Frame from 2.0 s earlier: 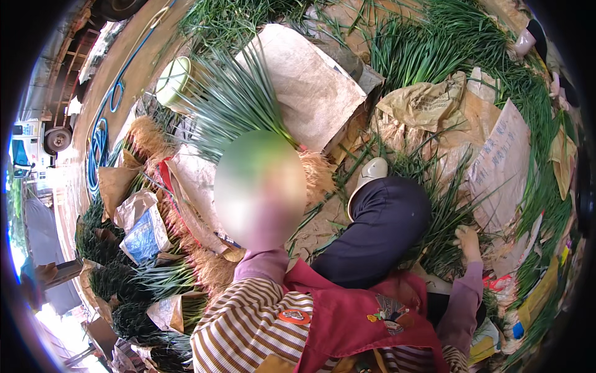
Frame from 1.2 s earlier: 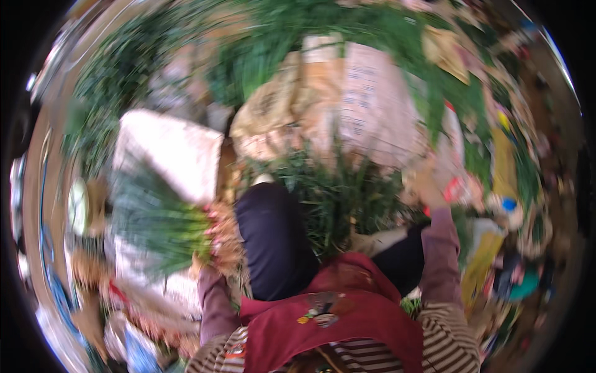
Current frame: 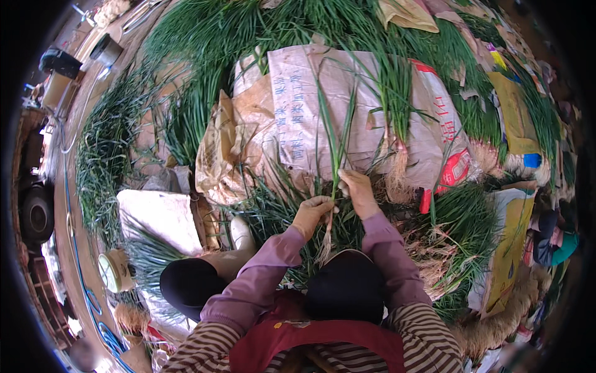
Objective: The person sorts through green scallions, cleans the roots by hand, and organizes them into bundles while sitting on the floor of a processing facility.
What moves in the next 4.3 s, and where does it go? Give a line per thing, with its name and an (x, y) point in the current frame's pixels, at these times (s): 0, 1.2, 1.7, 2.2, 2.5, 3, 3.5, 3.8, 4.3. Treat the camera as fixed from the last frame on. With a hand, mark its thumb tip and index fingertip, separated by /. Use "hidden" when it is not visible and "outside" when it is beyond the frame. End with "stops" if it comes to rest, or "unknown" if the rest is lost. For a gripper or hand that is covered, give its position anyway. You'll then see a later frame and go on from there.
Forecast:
handful of green scallions: (335, 168) (317, 164) (309, 163) (302, 158) (294, 155) (310, 162) (296, 160) (277, 155) (307, 164)
left hand: (330, 200)/(334, 203) (324, 202)/(324, 199) (318, 203)/(316, 203) (308, 201)/(310, 198) (304, 192)/(310, 188) (317, 194)/(317, 185) (307, 192)/(306, 190) (290, 183)/(297, 181) (318, 199)/(319, 203)
right hand: (341, 174)/(338, 180) (331, 173)/(326, 181) (339, 216)/(342, 218) (341, 179)/(343, 176) (403, 150)/(407, 153) (327, 205)/(333, 204) (334, 188)/(341, 195) (377, 156)/(380, 157) (328, 188)/(332, 191)

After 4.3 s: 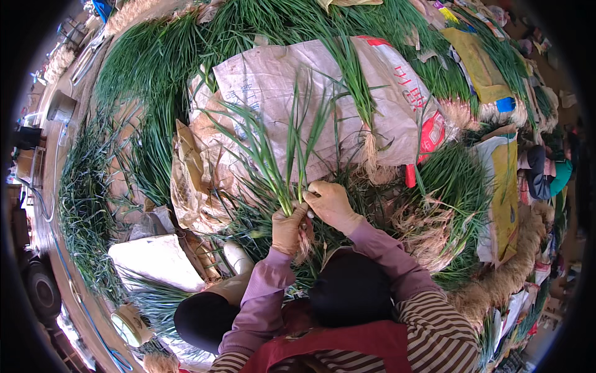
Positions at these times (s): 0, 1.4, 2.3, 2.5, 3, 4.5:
handful of green scallions: (282, 173) (254, 175) (246, 181) (249, 180) (270, 177) (273, 181)
left hand: (303, 206)/(305, 209) (296, 207)/(290, 187) (277, 204)/(276, 194) (280, 205)/(280, 196) (296, 209)/(301, 210) (297, 212)/(300, 210)
right hand: (310, 191)/(315, 193) (342, 147)/(344, 147) (335, 141)/(338, 146) (321, 152)/(324, 153) (303, 175)/(302, 184) (307, 175)/(302, 186)

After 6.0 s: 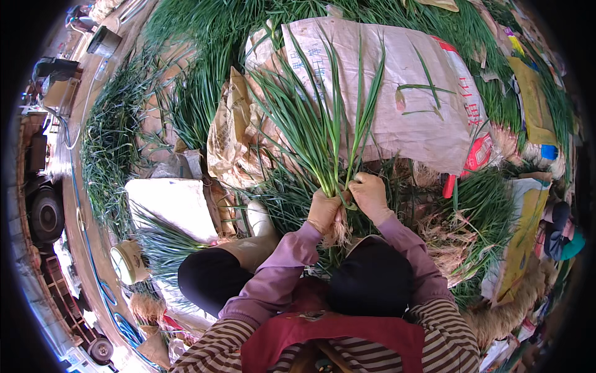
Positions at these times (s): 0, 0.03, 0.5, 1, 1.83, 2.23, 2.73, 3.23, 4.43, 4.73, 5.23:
handful of green scallions: (321, 149) (322, 149) (320, 144) (305, 146) (303, 147) (279, 155) (240, 184) (210, 198) (275, 173) (304, 156) (323, 162)
white woven sack with blue lettering: (372, 89) (372, 89) (372, 89) (372, 89) (391, 89) (423, 79) (529, 267) (453, 319) (453, 330) stops
left hand: (349, 193)/(349, 192) (349, 194)/(349, 191) (339, 194)/(341, 193) (320, 179)/(333, 177) (336, 183)/(341, 178) (314, 180)/(320, 177) (279, 183)/(285, 183) (250, 205)/(264, 196) (304, 209)/(306, 207) (334, 196)/(336, 191) (350, 203)/(353, 205)
right hand: (355, 181)/(359, 185) (357, 181)/(361, 185) (338, 183)/(346, 182) (349, 186)/(341, 170) (440, 140)/(437, 145) (516, 71)/(506, 64) unknown

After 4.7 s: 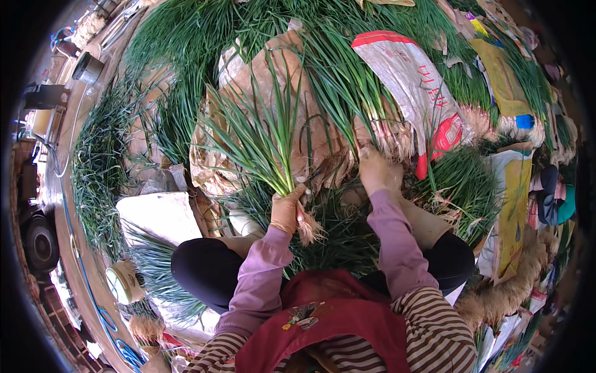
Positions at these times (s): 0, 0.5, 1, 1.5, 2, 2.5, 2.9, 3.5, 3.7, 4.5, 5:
handful of green scallions: (270, 154) (288, 157) (280, 166) (280, 165) (281, 168) (266, 158) (280, 155) (289, 162) (291, 166) (287, 165) (275, 155)
left hand: (303, 186)/(303, 181) (318, 191)/(322, 193) (310, 198)/(316, 207) (316, 199)/(320, 205) (317, 205)/(314, 204) (303, 194)/(303, 194) (314, 193)/(313, 191) (322, 202)/(321, 215) (325, 202)/(324, 214) (321, 206)/(320, 217) (307, 190)/(308, 202)
right hand: (364, 152)/(363, 154) (331, 195)/(330, 196) (324, 206)/(331, 206) (327, 219)/(328, 218) (319, 205)/(323, 203) (348, 193)/(349, 193) (347, 154)/(356, 156) (318, 194)/(325, 193) (346, 189)/(348, 193) (318, 192)/(321, 188) (310, 174)/(313, 173)

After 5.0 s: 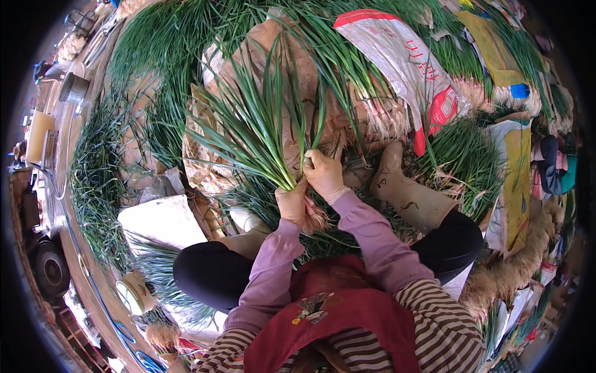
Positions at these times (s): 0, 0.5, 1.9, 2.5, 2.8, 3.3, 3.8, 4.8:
handful of green scallions: (268, 145) (258, 157) (285, 159) (289, 155) (294, 154) (278, 142) (290, 144) (292, 148)
left hand: (305, 176)/(307, 189) (301, 183)/(302, 184) (320, 191)/(324, 202) (323, 192)/(325, 205) (322, 192)/(327, 198) (312, 184)/(314, 185) (321, 183)/(324, 192) (324, 189)/(326, 197)
right hand: (307, 159)/(310, 158) (348, 122)/(356, 121) (337, 169)/(332, 178) (341, 163)/(334, 167) (357, 145)/(354, 153) (369, 118)/(375, 118) (322, 172)/(330, 179) (359, 178)/(363, 172)

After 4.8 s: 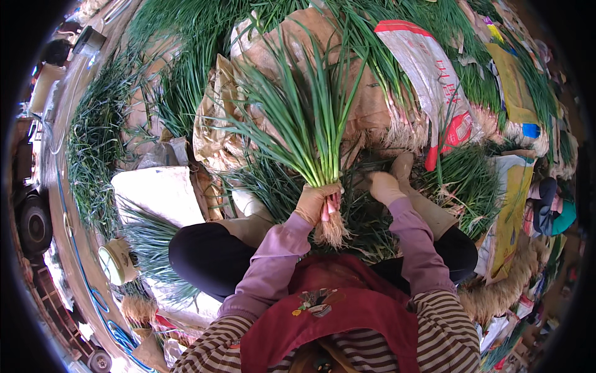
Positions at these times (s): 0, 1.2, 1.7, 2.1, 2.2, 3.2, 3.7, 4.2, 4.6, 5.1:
handful of green scallions: (312, 140) (288, 131) (302, 133) (300, 139) (304, 138) (300, 142) (289, 136) (299, 141) (300, 141) (289, 137)
left hand: (337, 186)/(337, 194) (326, 180)/(326, 172) (328, 183)/(333, 178) (329, 186)/(333, 188) (323, 188)/(327, 190) (326, 194)/(327, 189) (321, 187)/(327, 191) (324, 188)/(327, 195) (321, 191)/(323, 203) (323, 184)/(329, 174)
right hand: (367, 181)/(372, 176) (381, 117)/(387, 118) (344, 167)/(345, 177) (331, 171)/(330, 176) (335, 206)/(337, 205) (355, 199)/(359, 197) (388, 104)/(390, 99) (336, 172)/(337, 179) (331, 163)/(330, 171) (394, 123)/(399, 124)

